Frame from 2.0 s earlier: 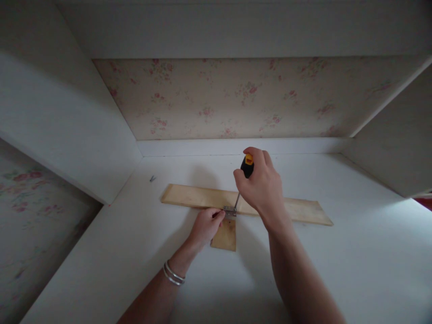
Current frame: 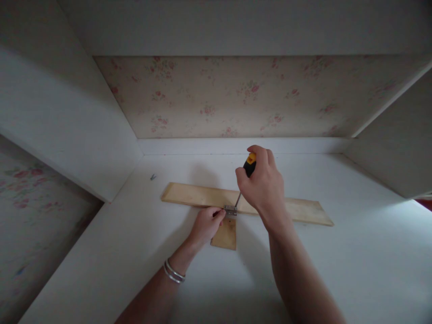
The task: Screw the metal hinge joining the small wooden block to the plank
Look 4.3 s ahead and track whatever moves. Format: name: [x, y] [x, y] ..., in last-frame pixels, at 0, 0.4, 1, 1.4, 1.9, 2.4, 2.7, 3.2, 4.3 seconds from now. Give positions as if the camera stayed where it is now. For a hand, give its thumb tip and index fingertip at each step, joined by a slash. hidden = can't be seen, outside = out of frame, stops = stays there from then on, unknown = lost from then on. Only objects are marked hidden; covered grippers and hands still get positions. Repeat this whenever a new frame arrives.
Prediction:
black and yellow screwdriver: [246, 175] [245, 174] [242, 182] [241, 182] [237, 184] stops
small metal screw: [235, 209] [234, 210] [230, 214] [228, 212] [226, 215] stops
right hand: [245, 168]/[248, 150] [242, 166]/[246, 154] [236, 168]/[242, 165] [236, 169]/[242, 167] [235, 178]/[241, 168] [230, 174]/[248, 173] [231, 176]/[239, 169] [234, 176]/[242, 170] [236, 178]/[241, 170]

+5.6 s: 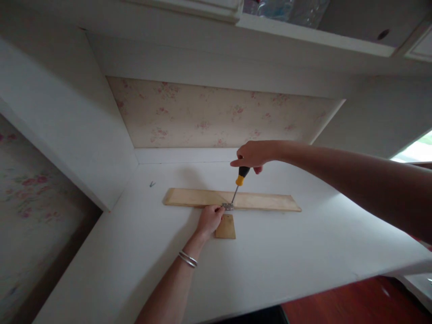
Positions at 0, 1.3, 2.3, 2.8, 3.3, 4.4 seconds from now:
right hand: [235, 168]/[245, 169] [234, 174]/[234, 165] [232, 163]/[239, 164] [232, 167]/[238, 166] [238, 170]/[234, 164] [233, 168]/[233, 161]

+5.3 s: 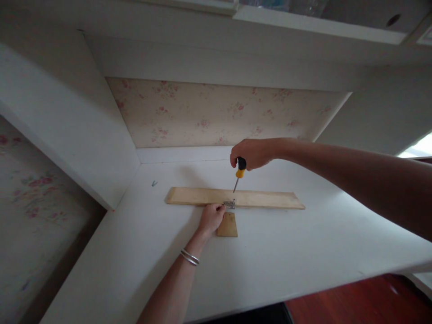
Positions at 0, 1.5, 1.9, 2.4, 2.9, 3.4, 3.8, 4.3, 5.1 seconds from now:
black and yellow screwdriver: [240, 173] [294, 210] [285, 210] [290, 211] [262, 208] [251, 199] [253, 199] [254, 182] [237, 180]
small metal screw: [234, 200] hidden [238, 195] [216, 182] [143, 189] [150, 186] hidden hidden hidden
left hand: [225, 206]/[226, 216] [238, 199]/[233, 202] [239, 196]/[232, 195] [217, 182]/[210, 188] [144, 187]/[141, 190] [151, 185]/[149, 188] [153, 186]/[152, 189] [159, 185]/[162, 183] [161, 184]/[164, 183]
right hand: [249, 166]/[234, 167] [309, 209]/[306, 209] [301, 210]/[299, 210] [309, 208]/[307, 206] [274, 180]/[267, 186] [261, 169]/[254, 178] [264, 169]/[257, 178] [270, 155]/[261, 164] [244, 156]/[237, 167]

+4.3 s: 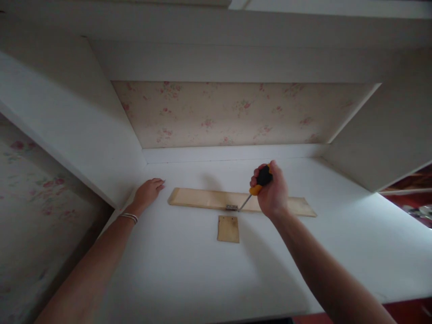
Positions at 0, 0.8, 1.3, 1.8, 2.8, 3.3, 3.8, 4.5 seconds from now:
black and yellow screwdriver: [255, 190] [236, 186] [226, 188] [227, 186] stops
left hand: [163, 186]/[166, 183] [163, 185]/[167, 184] [221, 212]/[225, 206] [224, 211]/[224, 206] stops
right hand: [273, 162]/[263, 170] [245, 161]/[237, 172] [222, 167]/[222, 174] [225, 178]/[226, 176] [223, 178]/[241, 179] [224, 177]/[236, 176] [233, 183]/[229, 176] [218, 179]/[234, 176]

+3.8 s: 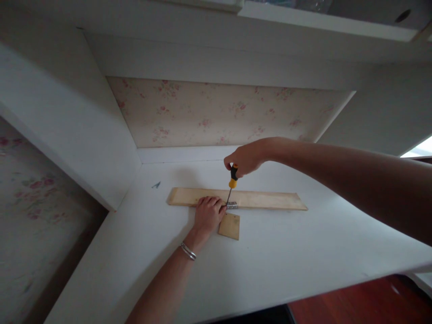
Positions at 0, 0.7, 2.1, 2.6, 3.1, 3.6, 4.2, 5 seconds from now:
right hand: [235, 178]/[231, 172] [222, 174]/[236, 172] [234, 179]/[233, 171] [231, 181]/[231, 170] [231, 179]/[238, 174] [231, 182]/[226, 167] [234, 183]/[229, 172] [238, 184]/[224, 171]

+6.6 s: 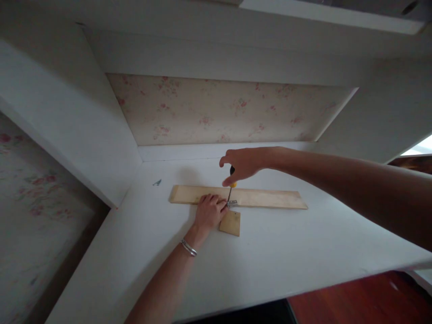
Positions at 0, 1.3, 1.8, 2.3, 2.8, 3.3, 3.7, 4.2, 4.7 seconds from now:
right hand: [229, 179]/[223, 168] [227, 173]/[228, 167] [231, 172]/[228, 168] [232, 177]/[226, 170] [227, 171]/[228, 167] [233, 175]/[226, 171] [234, 177]/[227, 172] [232, 174]/[232, 170] [233, 172]/[235, 171]

